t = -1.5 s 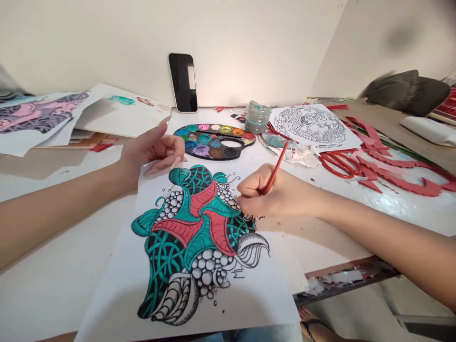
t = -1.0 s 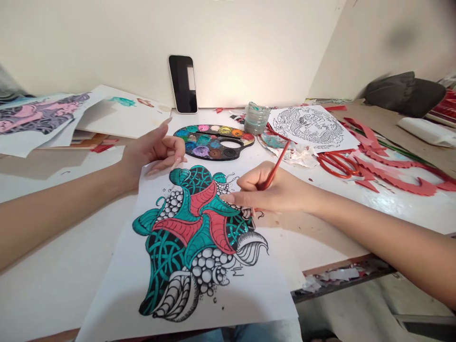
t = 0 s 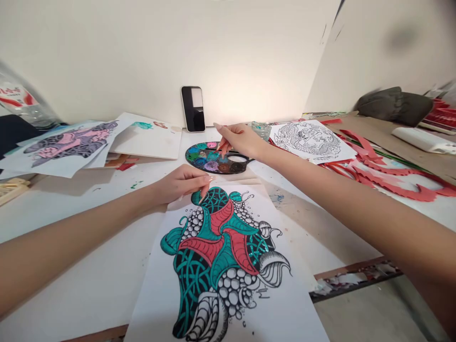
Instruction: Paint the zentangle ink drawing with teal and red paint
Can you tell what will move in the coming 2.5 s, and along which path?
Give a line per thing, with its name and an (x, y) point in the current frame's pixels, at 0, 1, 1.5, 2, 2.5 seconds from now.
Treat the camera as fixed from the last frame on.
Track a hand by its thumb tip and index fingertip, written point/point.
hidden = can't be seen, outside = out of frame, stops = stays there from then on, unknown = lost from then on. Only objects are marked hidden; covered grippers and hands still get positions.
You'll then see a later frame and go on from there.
red paintbrush: (229, 144) (228, 143) (226, 142) (230, 137) (265, 173)
teal and red zentangle drawing sheet: (217, 255) (221, 253) (221, 253) (221, 253) (218, 241)
left hand: (216, 180)/(201, 200) (214, 179)/(201, 200) (215, 180)/(201, 200) (216, 180)/(202, 201) (202, 156)/(193, 183)
right hand: (209, 123)/(221, 149) (206, 135)/(219, 149) (207, 136)/(219, 148) (211, 125)/(224, 139) (260, 130)/(256, 178)

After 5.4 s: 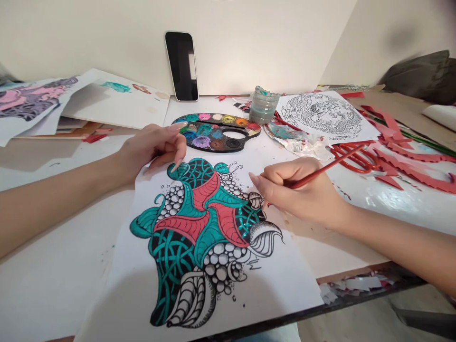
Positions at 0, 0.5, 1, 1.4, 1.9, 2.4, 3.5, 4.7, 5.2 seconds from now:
red paintbrush: (313, 176) (315, 175) (313, 177) (310, 181) (305, 185) (302, 184) (308, 185) (306, 188) (302, 188)
teal and red zentangle drawing sheet: (202, 233) (203, 233) (201, 236) (200, 238) (201, 237) (200, 238) (193, 239) (200, 249) (200, 246)
right hand: (247, 187)/(301, 194) (248, 183)/(299, 194) (252, 182)/(303, 194) (243, 193)/(297, 205) (239, 203)/(291, 211) (238, 199)/(283, 211) (245, 203)/(285, 216) (239, 212)/(287, 219) (238, 209)/(289, 209)

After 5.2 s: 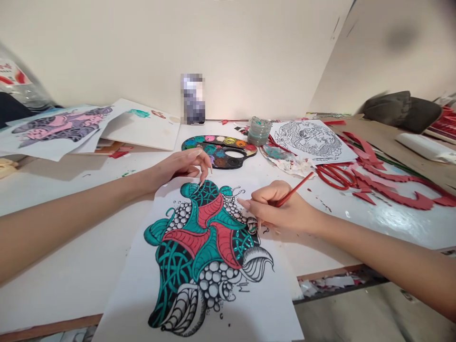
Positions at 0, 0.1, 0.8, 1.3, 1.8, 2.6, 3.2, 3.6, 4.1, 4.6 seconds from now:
left hand: (202, 150)/(207, 168) (202, 151)/(207, 168) (202, 153)/(205, 170) (204, 152)/(204, 173) (204, 152)/(204, 175) (203, 151)/(202, 177) stops
right hand: (237, 214)/(276, 215) (237, 215)/(277, 215) (240, 226)/(281, 213) (240, 228)/(280, 215) (242, 229)/(280, 216) (241, 225)/(279, 211) (241, 228)/(280, 213) stops

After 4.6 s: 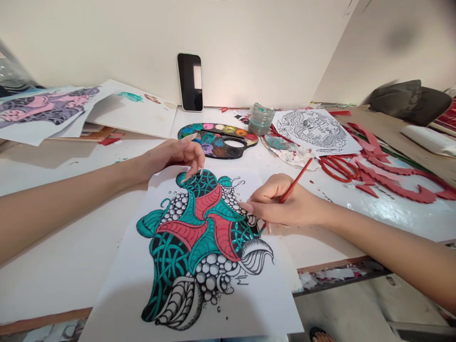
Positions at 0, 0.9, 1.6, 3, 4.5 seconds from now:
right hand: (239, 221)/(284, 206) (237, 206)/(277, 212) (239, 211)/(282, 206) (243, 207)/(282, 204) (246, 206)/(283, 205)

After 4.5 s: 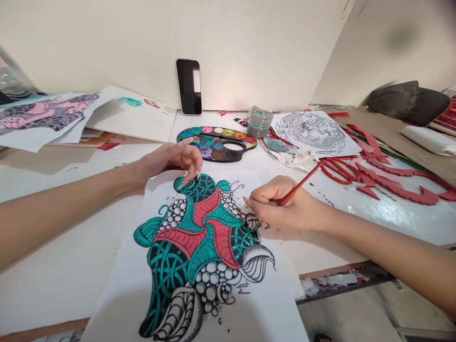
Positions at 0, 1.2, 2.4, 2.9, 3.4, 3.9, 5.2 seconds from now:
red paintbrush: (288, 196) (296, 180) (291, 164) (218, 128) (213, 125) (221, 127) (231, 177)
teal and red zentangle drawing sheet: (200, 245) hidden (208, 254) (206, 252) (207, 256) (205, 253) (189, 256)
right hand: (245, 210)/(283, 209) (250, 181)/(280, 200) (268, 140)/(261, 159) (201, 106)/(217, 139) (195, 108)/(208, 135) (205, 105)/(215, 134) (229, 196)/(229, 189)

